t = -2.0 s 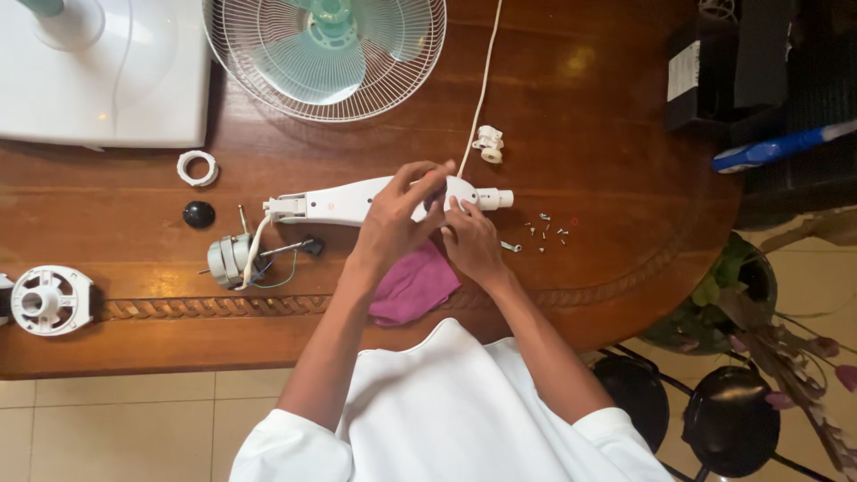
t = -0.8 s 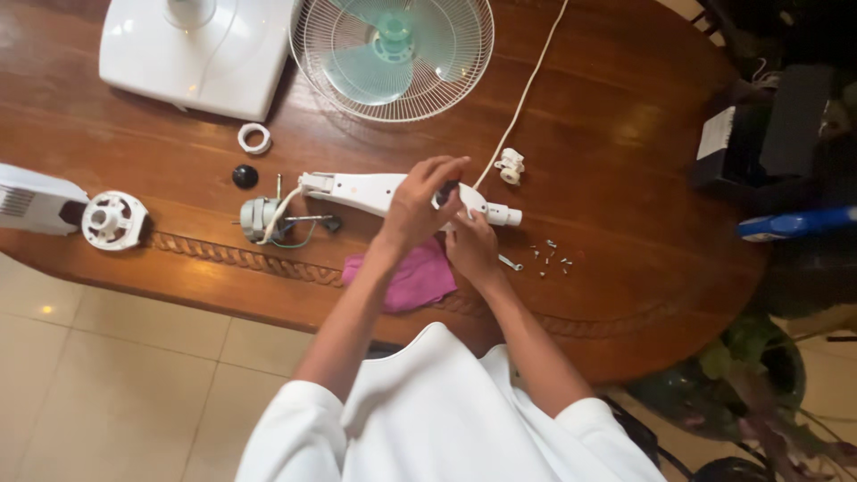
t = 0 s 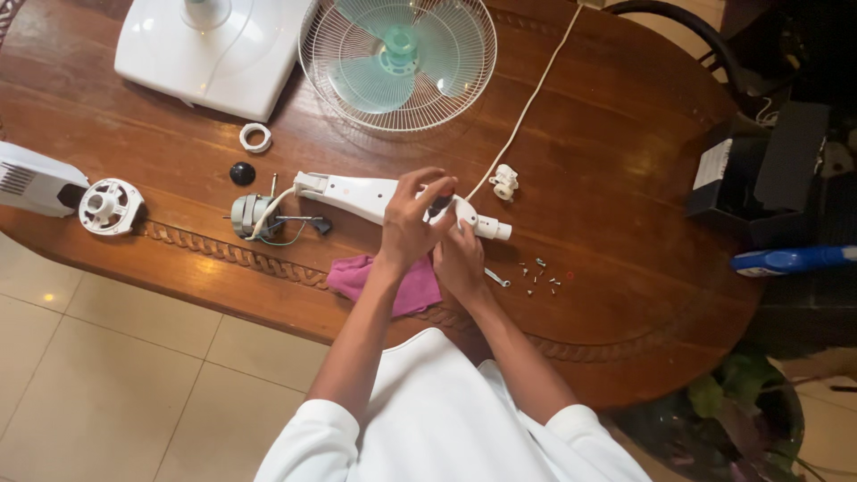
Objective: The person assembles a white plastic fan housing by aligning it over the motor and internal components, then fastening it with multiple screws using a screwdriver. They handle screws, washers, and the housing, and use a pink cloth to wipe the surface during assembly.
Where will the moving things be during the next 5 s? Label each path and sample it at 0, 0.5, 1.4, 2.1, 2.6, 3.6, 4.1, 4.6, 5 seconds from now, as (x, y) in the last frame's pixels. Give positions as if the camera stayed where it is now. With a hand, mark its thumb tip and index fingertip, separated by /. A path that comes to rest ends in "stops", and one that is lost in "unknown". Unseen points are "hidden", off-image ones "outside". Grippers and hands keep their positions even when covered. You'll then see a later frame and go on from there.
right hand: (437, 240)/(433, 216) (441, 242)/(438, 219) (442, 245)/(440, 225) (440, 247)/(439, 225) (440, 244)/(442, 220) (445, 247)/(444, 221) stops

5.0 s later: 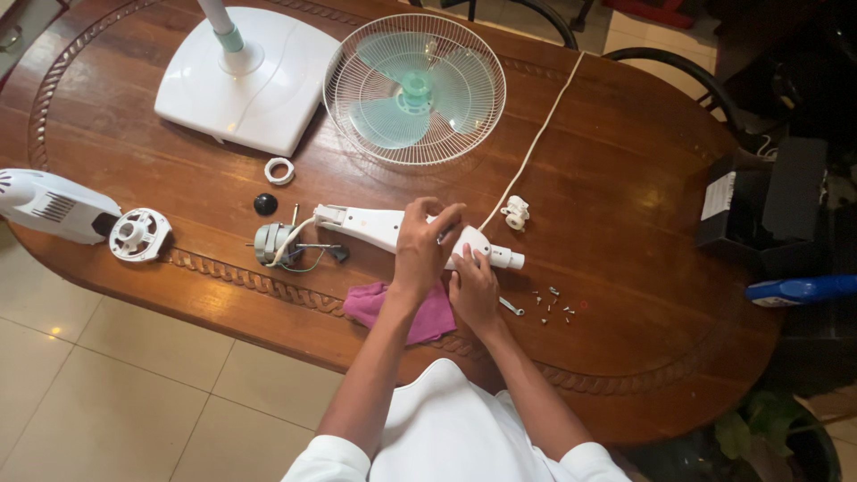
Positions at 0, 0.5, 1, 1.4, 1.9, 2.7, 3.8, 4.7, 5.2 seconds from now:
red and black screwdriver: (443, 234) (448, 229) (454, 234) (456, 229) (452, 236) (448, 221) (445, 224) (446, 236) (407, 173)
long white plastic fan housing: (395, 232) (396, 232) (398, 232) (398, 233) (393, 230) (388, 233) (381, 233) (388, 235) (415, 240)
left hand: (462, 226)/(460, 202) (461, 224)/(461, 200) (464, 230)/(465, 206) (466, 229)/(467, 204) (465, 235)/(460, 209) (455, 235)/(457, 189) (448, 239)/(453, 204) (447, 251)/(455, 215) (420, 190)/(408, 152)
right hand: (455, 275)/(454, 253) (454, 274)/(455, 258) (453, 275)/(452, 257) (454, 276)/(453, 253) (454, 274)/(453, 261) (451, 278)/(451, 257) (448, 281)/(446, 256) (436, 275)/(440, 241) (438, 276)/(454, 222)

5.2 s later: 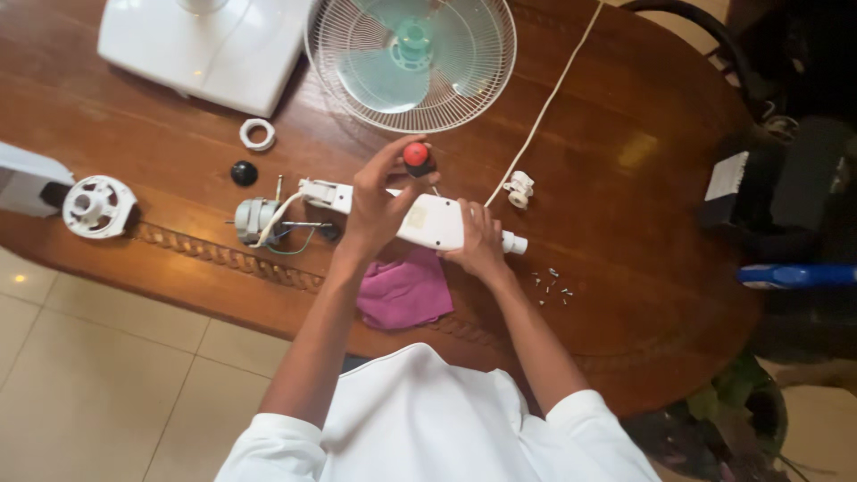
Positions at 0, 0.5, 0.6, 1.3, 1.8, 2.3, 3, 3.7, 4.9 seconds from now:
red and black screwdriver: (418, 159) (445, 164) (444, 166) (448, 172) (448, 176) (456, 172) (457, 174) (464, 180) (470, 177)
long white plastic fan housing: (418, 218) (418, 223) (419, 223) (419, 221) (421, 221) (385, 209) (387, 213) stops
left hand: (433, 180)/(421, 136) (455, 183)/(449, 141) (455, 185)/(450, 143) (455, 192)/(452, 149) (455, 194)/(454, 154) (460, 196)/(466, 149) (465, 184)/(476, 146) (474, 183)/(478, 150) (475, 187)/(482, 148)

